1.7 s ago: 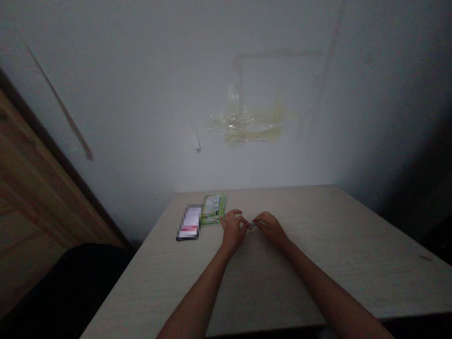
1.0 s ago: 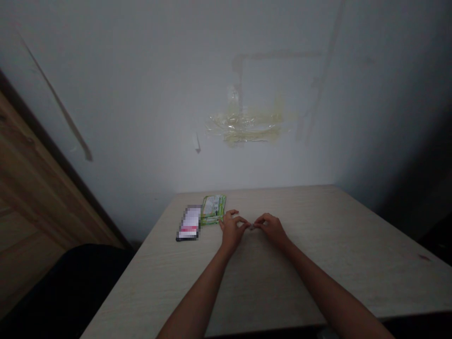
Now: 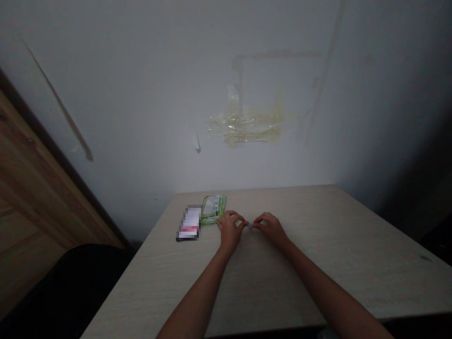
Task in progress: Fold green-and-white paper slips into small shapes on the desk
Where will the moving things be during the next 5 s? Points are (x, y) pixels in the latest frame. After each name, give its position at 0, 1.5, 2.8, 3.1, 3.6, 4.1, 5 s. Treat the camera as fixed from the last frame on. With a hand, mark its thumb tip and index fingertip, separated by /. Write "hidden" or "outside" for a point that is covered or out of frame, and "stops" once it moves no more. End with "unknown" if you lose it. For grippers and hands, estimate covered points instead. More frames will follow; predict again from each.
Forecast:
left hand: (246, 223)/(245, 221) (250, 226)/(249, 222) (252, 226)/(252, 225) (253, 226)/(253, 224) (249, 226)/(250, 224) (247, 229)/(249, 225) (248, 232)/(248, 230)

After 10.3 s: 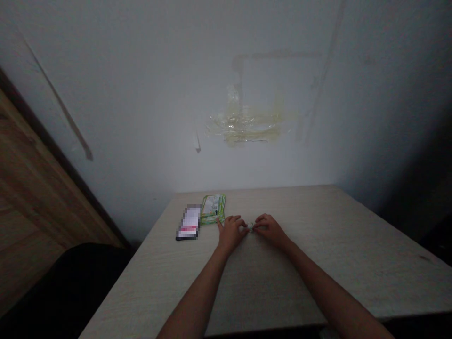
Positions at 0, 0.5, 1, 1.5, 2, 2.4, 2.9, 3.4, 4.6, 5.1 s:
left hand: (248, 231)/(246, 227) (247, 228)/(246, 228) (247, 229)/(246, 228) (247, 229)/(246, 227) (247, 229)/(246, 227) (247, 229)/(246, 227) (247, 229)/(247, 227) (247, 228)/(247, 225) (248, 224)/(249, 224) (246, 221)/(246, 221)
right hand: (255, 229)/(253, 229) (254, 231)/(253, 230) (253, 229)/(253, 228) (254, 227)/(253, 225) (254, 231)/(254, 230) (253, 229)/(254, 227) (256, 226)/(254, 219) (255, 229)/(254, 222) stops

